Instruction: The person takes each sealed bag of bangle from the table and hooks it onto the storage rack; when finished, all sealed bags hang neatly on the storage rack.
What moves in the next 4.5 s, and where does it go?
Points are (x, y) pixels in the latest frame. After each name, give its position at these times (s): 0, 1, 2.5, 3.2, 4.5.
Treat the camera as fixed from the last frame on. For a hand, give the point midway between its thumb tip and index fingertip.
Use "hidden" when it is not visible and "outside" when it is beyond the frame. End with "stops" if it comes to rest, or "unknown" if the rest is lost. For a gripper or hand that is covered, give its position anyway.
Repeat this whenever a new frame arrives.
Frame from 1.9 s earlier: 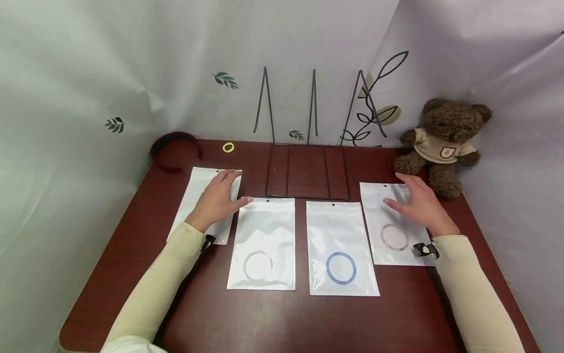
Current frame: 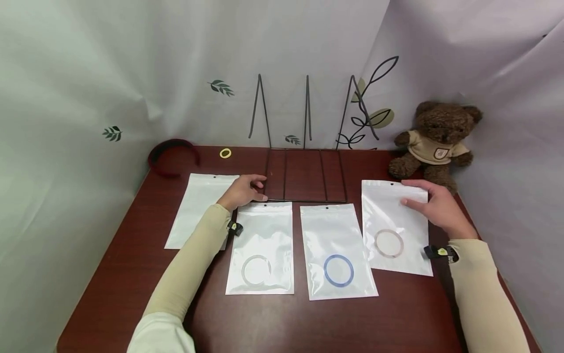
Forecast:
sealed bag with pink bangle: (396, 227) (398, 203) (366, 162) (357, 137) (351, 119)
right hand: (402, 192) (421, 170) (389, 129) (377, 102) (392, 86)

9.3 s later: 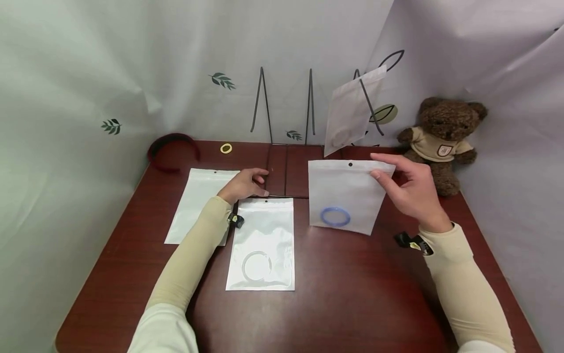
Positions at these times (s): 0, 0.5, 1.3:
sealed bag with blue bangle: (346, 195) (367, 172) (364, 154)
right hand: (373, 165) (403, 139) (398, 121)

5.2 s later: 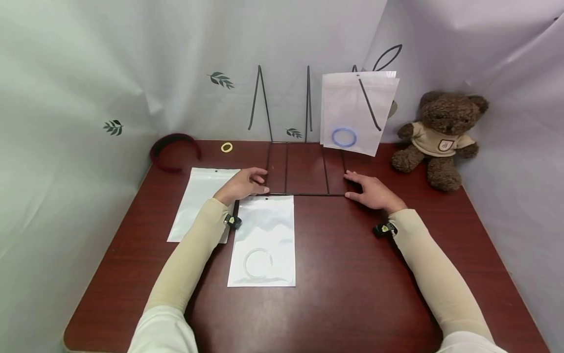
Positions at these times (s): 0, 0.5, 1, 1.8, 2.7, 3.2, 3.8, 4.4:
sealed bag with white bangle: (264, 240) (264, 240) (264, 243) (265, 240) (273, 223) (283, 205) (297, 168) (307, 166)
left hand: (263, 181) (249, 189) (244, 204) (249, 200) (257, 177) (264, 168) (274, 149) (283, 138)

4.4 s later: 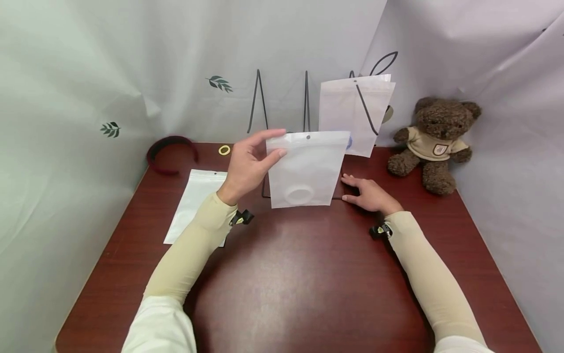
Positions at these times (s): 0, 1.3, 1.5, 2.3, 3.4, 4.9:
sealed bag with white bangle: (305, 169) (306, 137) (306, 131) (308, 124) stops
left hand: (282, 141) (284, 105) (284, 98) (281, 92) (221, 149) (200, 186)

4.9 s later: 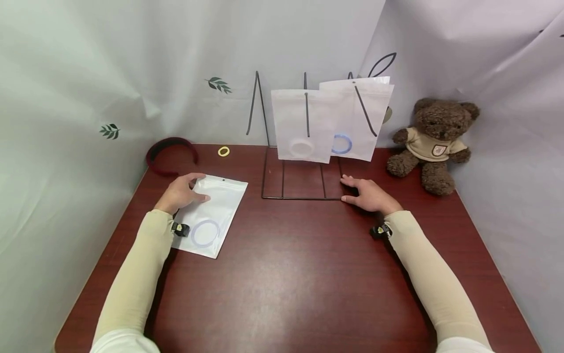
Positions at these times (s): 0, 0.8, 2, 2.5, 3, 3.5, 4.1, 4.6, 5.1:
sealed bag with lavender bangle: (209, 215) (208, 210) (222, 193) (232, 177) (239, 173) (246, 163) (250, 148) (251, 134) (255, 122)
left hand: (200, 188) (198, 177) (200, 164) (206, 157) (210, 145) (220, 137) (223, 120) (228, 105) (231, 95)

